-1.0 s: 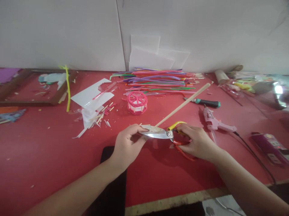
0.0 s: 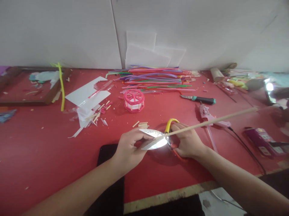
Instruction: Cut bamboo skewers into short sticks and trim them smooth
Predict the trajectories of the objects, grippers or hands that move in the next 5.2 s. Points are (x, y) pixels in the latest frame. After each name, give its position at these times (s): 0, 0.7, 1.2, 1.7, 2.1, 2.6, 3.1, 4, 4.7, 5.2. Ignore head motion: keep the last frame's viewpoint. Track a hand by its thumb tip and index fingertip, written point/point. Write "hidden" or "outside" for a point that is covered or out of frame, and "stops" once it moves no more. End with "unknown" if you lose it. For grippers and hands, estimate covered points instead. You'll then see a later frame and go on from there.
long bamboo skewer: (201, 125) (200, 116) (197, 118) (189, 110) (189, 113) (185, 117) (205, 125) (194, 113) (197, 117) (194, 116)
left hand: (155, 140)/(155, 142) (150, 141)/(154, 151) (150, 144)/(149, 156) (149, 138)/(156, 137) (148, 137)/(155, 142) (147, 139)/(154, 147) (145, 144)/(152, 152) (151, 141)/(153, 142) (149, 142)/(155, 143) (149, 139)/(155, 141)

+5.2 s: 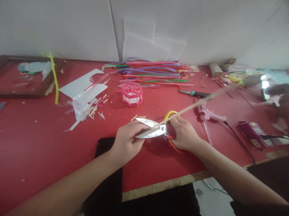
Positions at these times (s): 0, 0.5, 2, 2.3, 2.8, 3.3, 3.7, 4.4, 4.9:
scissors with red and yellow handles: (164, 129) (177, 111) (176, 107) stops
long bamboo skewer: (192, 107) (141, 79) (174, 139) (176, 127) (178, 92) stops
short bamboo stick: hidden hidden hidden (154, 130) (148, 122) (132, 112) (133, 111) (143, 119) (146, 129)
short bamboo stick: hidden hidden hidden hidden hidden (140, 123) (140, 123) (151, 133) (152, 131)
left hand: (146, 132)/(152, 134) (139, 116)/(144, 121) (147, 136)/(152, 137) (151, 130)/(156, 132) (148, 124)/(150, 120) (133, 110)/(128, 107) (137, 111)/(131, 105) (144, 123)/(144, 117) (141, 128)/(145, 118)
right hand: (168, 134)/(167, 128) (173, 116)/(178, 117) (163, 135)/(161, 137) (169, 129)/(165, 127) (172, 93)/(169, 95) (152, 117)/(149, 116) (144, 126)/(144, 127) (153, 127)/(151, 131) (153, 137)/(151, 124)

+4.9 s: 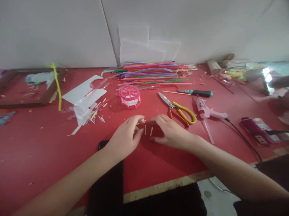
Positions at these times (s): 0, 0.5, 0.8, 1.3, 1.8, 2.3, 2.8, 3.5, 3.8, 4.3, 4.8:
short bamboo stick: (152, 131) (151, 130) (147, 132) (146, 132) (147, 131) stops
left hand: (140, 129)/(144, 119) (142, 136)/(146, 121) (144, 136)/(146, 121) (143, 137)/(146, 123) (139, 136)/(144, 123) stops
right hand: (152, 138)/(150, 125) (155, 136)/(152, 127) (152, 136)/(148, 128) (153, 136)/(148, 128) (153, 136)/(149, 128) (152, 136)/(148, 129) (152, 136)/(148, 129) (152, 136)/(148, 129) (152, 136)/(148, 129) stops

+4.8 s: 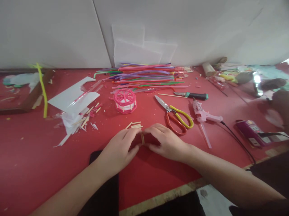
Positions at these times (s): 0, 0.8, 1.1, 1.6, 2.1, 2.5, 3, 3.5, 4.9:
long bamboo skewer: (173, 95) (173, 93) (163, 111) (145, 138) (150, 134) (150, 132) (173, 95) (167, 103) (168, 97)
teal and black utility knife: (191, 95) (191, 95) (191, 95) (191, 95) (191, 95) (191, 95) (191, 95) (191, 95) (175, 129)
left hand: (136, 143)/(141, 132) (139, 142)/(142, 132) (137, 144)/(135, 141) (144, 157)/(143, 151) (145, 158)/(143, 150) (141, 154)/(137, 150) (129, 127)/(130, 131) (140, 145)/(141, 131) (137, 138)/(138, 141)
right hand: (148, 144)/(142, 135) (168, 93)/(171, 93) (165, 102)/(164, 105) (149, 127)/(148, 127) (154, 126)/(153, 123) (154, 123)/(154, 122) (170, 102)/(167, 96) (169, 105)/(165, 102) (172, 128)/(172, 126)

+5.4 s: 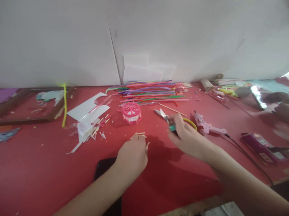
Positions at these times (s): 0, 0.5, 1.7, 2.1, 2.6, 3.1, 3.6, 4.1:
teal and black utility knife: (173, 129) (152, 134) (143, 111) (155, 78) (159, 80) (155, 127) (145, 129) (148, 132)
round pink and white craft model: (131, 113) (131, 113) (131, 112) (146, 80) (151, 80) stops
short bamboo stick: (148, 145) (142, 136) (146, 142) (147, 142) (146, 141) (137, 134) (141, 136) (143, 139)
left hand: (143, 145)/(143, 147) (145, 139)/(146, 142) (147, 143)/(147, 151) (148, 143)/(149, 151) (147, 142)/(148, 149) (139, 135)/(142, 142) (143, 141)/(145, 143) (144, 145)/(145, 146)
right hand: (172, 129)/(169, 125) (154, 147)/(153, 137) (141, 115)/(137, 113) (154, 80)/(152, 78) (160, 89)/(159, 81) (161, 139)/(154, 129) (160, 146)/(146, 142) (153, 149)/(147, 147)

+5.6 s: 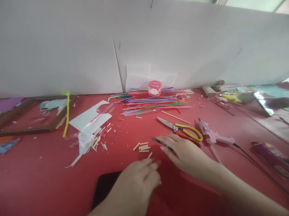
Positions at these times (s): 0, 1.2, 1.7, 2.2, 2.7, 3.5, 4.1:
teal and black utility knife: (171, 149) (177, 167) (167, 169) (166, 167) stops
short bamboo stick: (159, 182) (150, 160) stops
left hand: (152, 178)/(155, 180) (144, 169)/(150, 170) (143, 165)/(150, 160) stops
right hand: (165, 147)/(156, 140) (191, 173)/(170, 162) (178, 175)/(157, 161) (178, 174)/(157, 162) (177, 171)/(157, 162) stops

